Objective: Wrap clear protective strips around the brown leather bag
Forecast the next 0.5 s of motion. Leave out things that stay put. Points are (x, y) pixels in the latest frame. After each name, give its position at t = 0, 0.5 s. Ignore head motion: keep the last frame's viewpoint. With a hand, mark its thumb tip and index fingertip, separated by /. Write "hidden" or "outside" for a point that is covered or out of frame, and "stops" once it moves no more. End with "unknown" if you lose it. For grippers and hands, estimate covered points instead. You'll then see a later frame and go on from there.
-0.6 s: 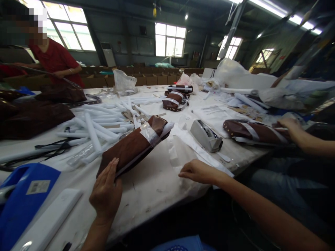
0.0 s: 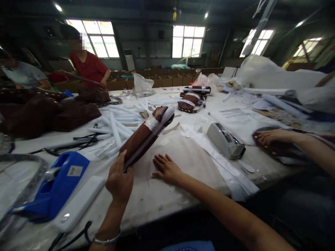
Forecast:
brown leather bag: (145, 137) (171, 155)
clear protective plastic strip: (175, 157) (168, 188)
left hand: (129, 163)/(124, 151) (149, 179)/(158, 170)
right hand: (153, 173)/(153, 159) (174, 197)/(170, 200)

